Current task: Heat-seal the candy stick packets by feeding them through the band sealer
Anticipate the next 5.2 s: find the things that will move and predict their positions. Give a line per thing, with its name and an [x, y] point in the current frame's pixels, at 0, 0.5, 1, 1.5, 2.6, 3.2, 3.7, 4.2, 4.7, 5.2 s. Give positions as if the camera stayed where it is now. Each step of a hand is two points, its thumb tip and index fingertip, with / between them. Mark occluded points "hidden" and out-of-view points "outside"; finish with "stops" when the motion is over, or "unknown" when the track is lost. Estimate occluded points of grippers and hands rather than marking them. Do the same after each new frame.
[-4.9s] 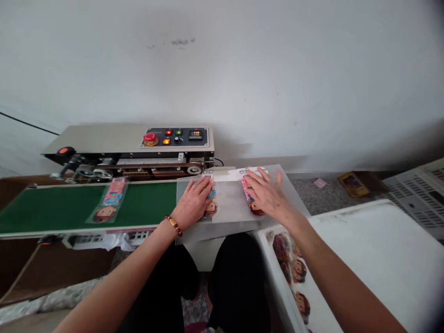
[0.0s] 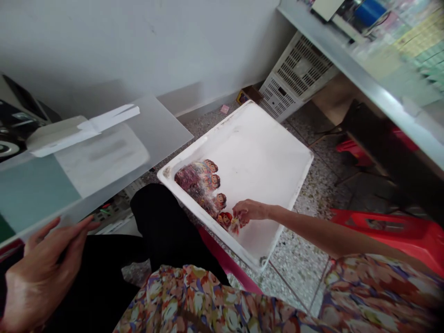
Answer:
bunch of red-haired doll candy packets: [232, 220] [164, 179] [114, 155] [105, 152] [91, 161] [95, 156] [97, 161] [99, 158] [111, 149] [106, 152]
candy stick packet with red-haired doll print: hidden hidden hidden hidden hidden [24, 169] outside outside outside hidden
candy stick packet with red-haired doll print: hidden hidden hidden hidden hidden hidden hidden [43, 168] [26, 174] [13, 186]
right hand: [241, 220]/[237, 220] [162, 177]/[164, 170] [91, 138]/[108, 130] [97, 133]/[99, 120] [66, 161]/[71, 158] [83, 157]/[74, 149] [74, 165]/[73, 162] [82, 160]/[75, 158] [53, 165]/[54, 166] [89, 154]/[79, 150]

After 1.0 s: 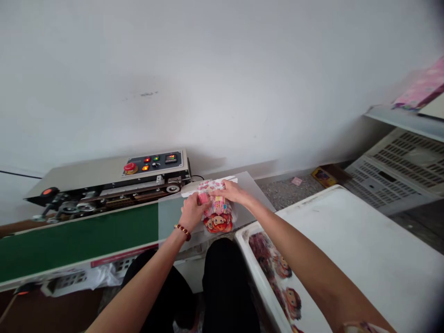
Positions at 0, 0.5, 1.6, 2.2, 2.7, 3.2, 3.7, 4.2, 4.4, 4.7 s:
bunch of red-haired doll candy packets: [216, 207] [212, 204] [204, 207] [208, 205] [207, 209] [209, 208] [217, 203] [214, 205] [218, 202] [217, 202]
candy stick packet with red-haired doll print: hidden hidden [155, 215] [70, 233] [70, 233] hidden hidden hidden hidden hidden
candy stick packet with red-haired doll print: hidden hidden hidden [187, 206] [156, 217] [86, 230] [86, 230] hidden hidden hidden
candy stick packet with red-haired doll print: hidden hidden hidden hidden hidden [166, 207] [156, 212] [84, 219] stops
candy stick packet with red-haired doll print: hidden hidden hidden hidden hidden [194, 209] [185, 209] [177, 213] [161, 216] [115, 223]
candy stick packet with red-haired doll print: hidden hidden hidden hidden hidden hidden hidden [204, 207] [195, 211] [190, 212]
left hand: [209, 202]/[204, 197] [197, 203]/[197, 195] [157, 211]/[162, 204] [185, 208]/[191, 200] [158, 213]/[163, 205] [190, 209]/[195, 200] [162, 213]/[167, 206] [179, 210]/[184, 199] [161, 213]/[166, 204] [184, 209]/[188, 200]
right hand: [211, 194]/[218, 190] [214, 192]/[216, 183] [195, 204]/[196, 202] [203, 205]/[200, 198] [197, 207]/[196, 205] [202, 206]/[198, 203] [189, 205]/[187, 204] [206, 203]/[201, 198] [196, 205]/[191, 201] [195, 201]/[189, 198]

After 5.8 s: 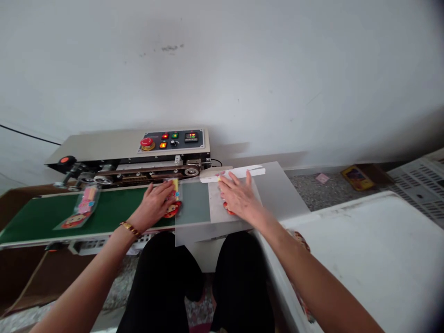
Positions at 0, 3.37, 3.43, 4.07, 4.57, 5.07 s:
bunch of blue doll candy packets: hidden [339, 246] [342, 242] [236, 188] [236, 193] [237, 194]
candy stick packet with brown-haired doll print: hidden hidden hidden hidden [223, 197] [204, 197]
right hand: [223, 194]/[216, 188] [326, 247]/[322, 236] [331, 244]/[328, 231] [229, 179]/[238, 174] [237, 189]/[235, 176] [232, 191]/[224, 183]

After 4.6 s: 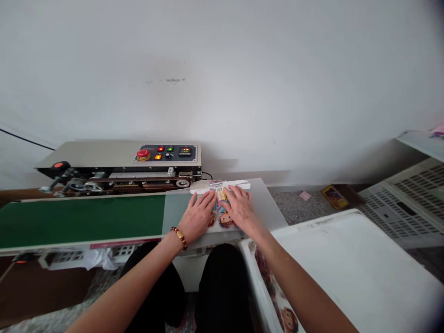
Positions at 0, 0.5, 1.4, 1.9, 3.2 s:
bunch of blue doll candy packets: [223, 204] [223, 206] [217, 203] [220, 203] [205, 205]
candy stick packet with brown-haired doll print: [210, 207] [192, 207] [89, 212] [89, 212] hidden
candy stick packet with brown-haired doll print: hidden hidden [181, 208] [113, 210] hidden
candy stick packet with brown-haired doll print: hidden hidden hidden [202, 206] [26, 210]
left hand: [209, 212]/[216, 197] [194, 209]/[200, 197] [178, 210]/[185, 198] [199, 207]/[203, 196] [202, 213]/[205, 196]
right hand: [224, 201]/[223, 188] [219, 203]/[212, 195] [213, 202]/[205, 199] [214, 198]/[206, 191] unknown

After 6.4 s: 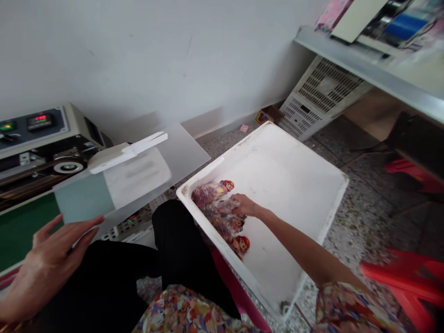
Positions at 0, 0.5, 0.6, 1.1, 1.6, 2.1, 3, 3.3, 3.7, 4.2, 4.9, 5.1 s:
bunch of brown-haired doll candy packets: [230, 210] [149, 166] [139, 163] [132, 171] [124, 171] [134, 166] [124, 172] [125, 172] [131, 171] [132, 168] [133, 167] [139, 164]
candy stick packet with brown-haired doll print: hidden hidden hidden [110, 181] [87, 193] outside outside hidden hidden hidden hidden hidden
candy stick packet with brown-haired doll print: hidden hidden hidden hidden hidden [94, 188] [94, 190] [97, 191] [98, 188] [100, 187] [96, 188] [86, 198]
candy stick packet with brown-haired doll print: hidden hidden hidden hidden hidden hidden [99, 182] [100, 182] [106, 180] [110, 175] [104, 178] [95, 185]
right hand: [232, 212]/[229, 205] [141, 170]/[151, 152] [129, 167]/[142, 151] [143, 168]/[136, 153] [125, 177]/[113, 168] [97, 180]/[91, 173] [119, 179]/[112, 171] [119, 178]/[112, 172] [127, 173]/[117, 168] [121, 179]/[113, 177] [122, 176]/[113, 170] [119, 180]/[112, 173]

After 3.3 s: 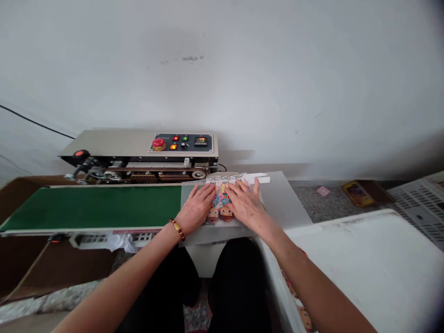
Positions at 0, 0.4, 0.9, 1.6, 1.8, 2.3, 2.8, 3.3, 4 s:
bunch of brown-haired doll candy packets: [236, 198] [239, 198] [243, 198] [244, 197] [250, 197] [241, 199] [253, 197] [254, 198] [227, 198]
candy stick packet with brown-haired doll print: [213, 203] [217, 202] [220, 202] [215, 201] [200, 202] [134, 202] [134, 202] hidden hidden
candy stick packet with brown-haired doll print: [225, 201] [229, 202] [235, 199] [231, 200] [220, 201] [207, 202] [143, 201] [143, 201] hidden
candy stick packet with brown-haired doll print: hidden hidden hidden hidden hidden hidden [218, 200] [172, 199] [81, 199]
candy stick packet with brown-haired doll print: hidden hidden hidden hidden hidden hidden hidden [215, 199] [153, 200]
left hand: [210, 202]/[218, 191] [215, 201]/[216, 190] [214, 209]/[214, 195] [213, 201]/[218, 188] [196, 201]/[201, 189] [206, 201]/[211, 187] [212, 203]/[218, 190] [189, 197]/[194, 189] [190, 196]/[196, 187]
right hand: [228, 199]/[223, 191] [233, 198]/[226, 188] [229, 201]/[221, 195] [231, 199]/[224, 190] [226, 201]/[221, 191] [236, 196]/[230, 186] [226, 193]/[221, 184] [213, 196]/[210, 184] [218, 196]/[216, 184]

